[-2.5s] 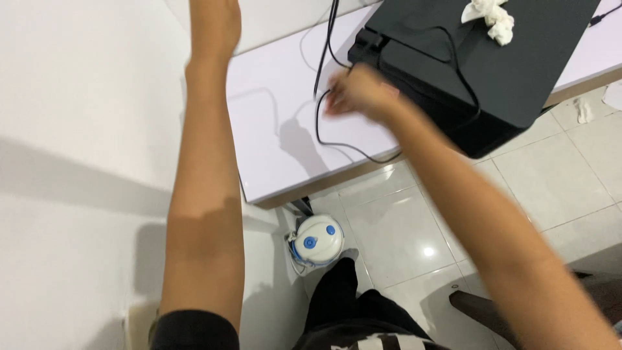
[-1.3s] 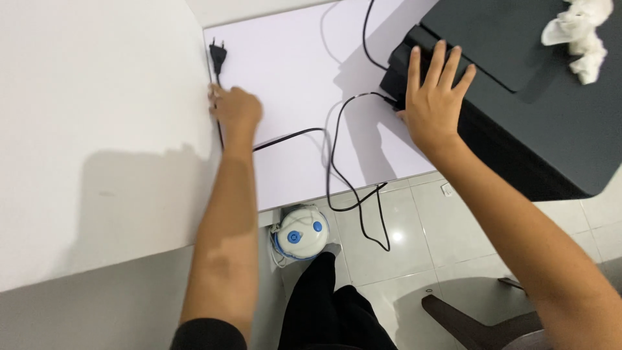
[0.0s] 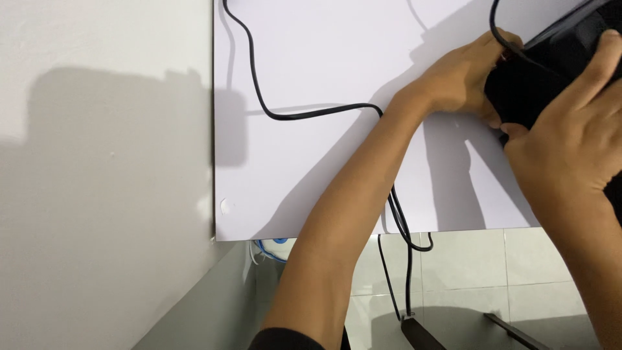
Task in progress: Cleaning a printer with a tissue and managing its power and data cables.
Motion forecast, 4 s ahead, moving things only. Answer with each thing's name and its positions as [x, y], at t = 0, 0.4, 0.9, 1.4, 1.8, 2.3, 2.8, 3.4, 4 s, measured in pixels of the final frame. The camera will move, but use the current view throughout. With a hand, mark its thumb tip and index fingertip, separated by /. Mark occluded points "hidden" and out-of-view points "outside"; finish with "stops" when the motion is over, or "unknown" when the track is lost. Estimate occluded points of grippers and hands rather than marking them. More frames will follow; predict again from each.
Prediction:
black printer: [564, 87] [586, 92] [579, 99] [580, 95] [577, 131] [576, 132] [586, 136] [589, 136] [593, 157]
black power cable with two-pin plug: [369, 107] [369, 107] [369, 107] [369, 107] [351, 139] [347, 140] [347, 139] [347, 137] [347, 156]
left hand: [496, 132]/[519, 42] [489, 131]/[517, 49] [504, 126]/[525, 48] [502, 123]/[529, 47] [473, 141]/[472, 109] [468, 142]/[482, 125] [466, 145]/[479, 128] [473, 139]/[484, 126] [469, 151]/[476, 80]
right hand: [521, 129]/[612, 64] [516, 132]/[605, 67] [523, 129]/[613, 64] [525, 126]/outside [542, 163]/[584, 112] [548, 164]/[577, 123] [544, 166]/[571, 123] [539, 162]/[582, 120] [491, 152]/[568, 97]

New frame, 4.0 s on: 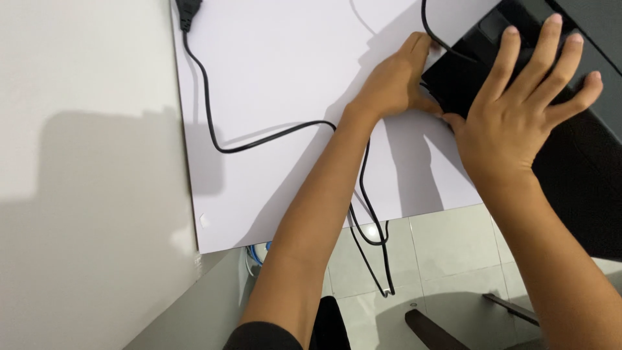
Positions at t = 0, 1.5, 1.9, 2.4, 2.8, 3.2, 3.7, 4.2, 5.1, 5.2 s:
black printer: [554, 112] [602, 91] outside outside outside outside [609, 125] stops
black power cable with two-pin plug: [326, 122] [326, 122] [349, 157] [314, 54] [284, 19] [263, 117] [318, 262] [318, 262] [312, 234] [303, 215]
left hand: [437, 117]/[437, 47] [376, 234]/[355, 228] [374, 179]/[370, 196] [319, 16]/[302, 36] outside [237, 80]/[217, 85] [265, 160]/[232, 137] [263, 286]/[244, 265] [320, 224]/[267, 208] [274, 232]/[256, 225]
right hand: [457, 114]/[515, 50] outside/[621, 225] outside/[621, 164] outside/[543, 175] [568, 171]/[493, 157] [507, 137]/[456, 128] [365, 226]/[366, 197] [294, 243]/[274, 225] outside outside

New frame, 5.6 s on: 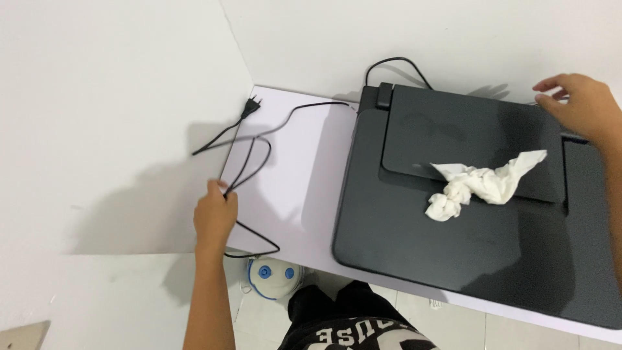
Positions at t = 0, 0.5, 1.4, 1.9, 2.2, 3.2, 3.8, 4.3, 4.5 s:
black printer: [481, 199] [491, 208] [474, 196] [467, 192] [469, 190] [441, 197] stops
black power cable with two-pin plug: [248, 160] [290, 102] [348, 95] [370, 86] [388, 112] [322, 72] [346, 150] [260, 128] [271, 124]
left hand: [230, 193]/[221, 191] [278, 132]/[273, 119] [285, 135]/[285, 133] [292, 121]/[306, 121] [299, 135]/[309, 125] [296, 102]/[291, 104] [280, 92]/[283, 97] [276, 142]/[282, 139] [276, 143]/[284, 139]
right hand: [543, 98]/[548, 91] outside [594, 202]/[586, 217] [579, 187]/[570, 195] [583, 184]/[571, 193] [307, 92]/[292, 78] [305, 99]/[304, 99] [277, 116]/[272, 110] [301, 110]/[282, 102]

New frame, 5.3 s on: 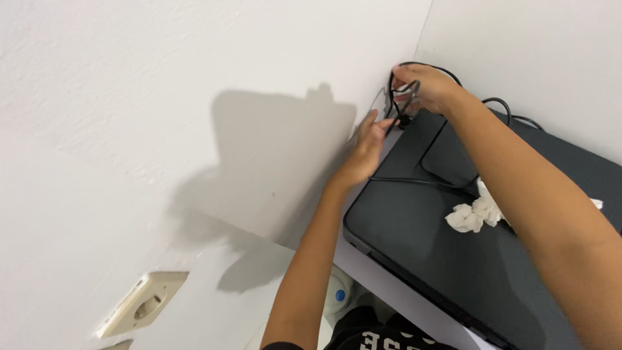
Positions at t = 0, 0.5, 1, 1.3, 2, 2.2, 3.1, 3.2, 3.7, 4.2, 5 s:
black printer: [496, 228] [496, 228] [496, 228] [496, 228] [496, 228] [496, 228] [496, 228] [616, 263] [599, 250] [603, 223] [603, 223]
black power cable with two-pin plug: [403, 102] [413, 142] [401, 159] [382, 162] [329, 141] [335, 158] [349, 160] [365, 170] [459, 209] stops
black USB data cable: [528, 121] [528, 121] [528, 121] [528, 121] [528, 121] [528, 121] [528, 121] [528, 121] [528, 121] [528, 121] outside
left hand: [378, 129]/[392, 120] [400, 143]/[393, 128] [397, 135]/[384, 119] [371, 139]/[369, 132] [301, 204]/[309, 194] [335, 202]/[312, 191] [335, 207]/[328, 206] [347, 220]/[340, 223] [477, 184]/[454, 159] [613, 187]/[606, 152] [608, 183]/[587, 182]
right hand: [391, 72]/[391, 81] [404, 101]/[398, 93] [508, 154]/[513, 128] [477, 196]/[501, 146] [347, 140]/[345, 147] [348, 157]/[347, 153] outside outside/[620, 288] outside outside outside

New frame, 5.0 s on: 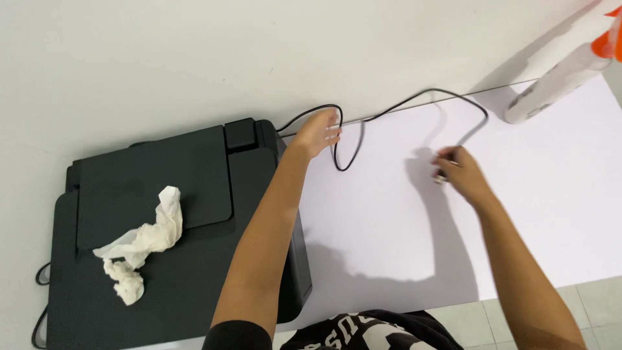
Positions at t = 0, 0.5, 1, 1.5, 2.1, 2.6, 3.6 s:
black USB data cable: [374, 117] [366, 117] [210, 111] [172, 125] [178, 128] [196, 128] [174, 117]
left hand: [336, 117]/[338, 119] [321, 101]/[331, 112] [133, 112]/[201, 100] [94, 167]/[29, 156] [152, 169]/[114, 157] [152, 179]/[143, 177] [125, 131]/[123, 132]
right hand: [441, 158]/[441, 157] [329, 144]/[338, 141] [242, 133]/[218, 123] [136, 169]/[131, 165] [162, 177]/[151, 163] [187, 153]/[182, 150] [244, 102]/[246, 101]

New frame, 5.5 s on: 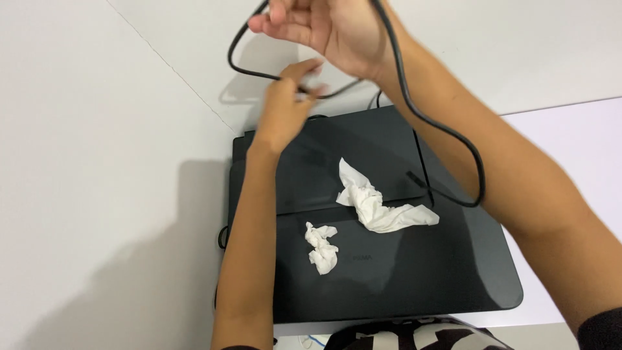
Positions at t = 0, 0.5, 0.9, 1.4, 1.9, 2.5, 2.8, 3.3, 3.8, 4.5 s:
black USB data cable: [335, 89] [240, 29] [237, 48] [280, 106] [287, 115] [267, 116] [276, 117] [275, 128] [274, 134] [273, 124]
left hand: [312, 84]/[309, 60] [217, 86]/[213, 90] [219, 108]/[211, 109] [235, 154]/[232, 157] [255, 165]/[254, 154] [247, 143]/[231, 126] [256, 134]/[250, 138] [253, 136]/[248, 133] [246, 137]/[246, 138] [240, 138]/[240, 139]

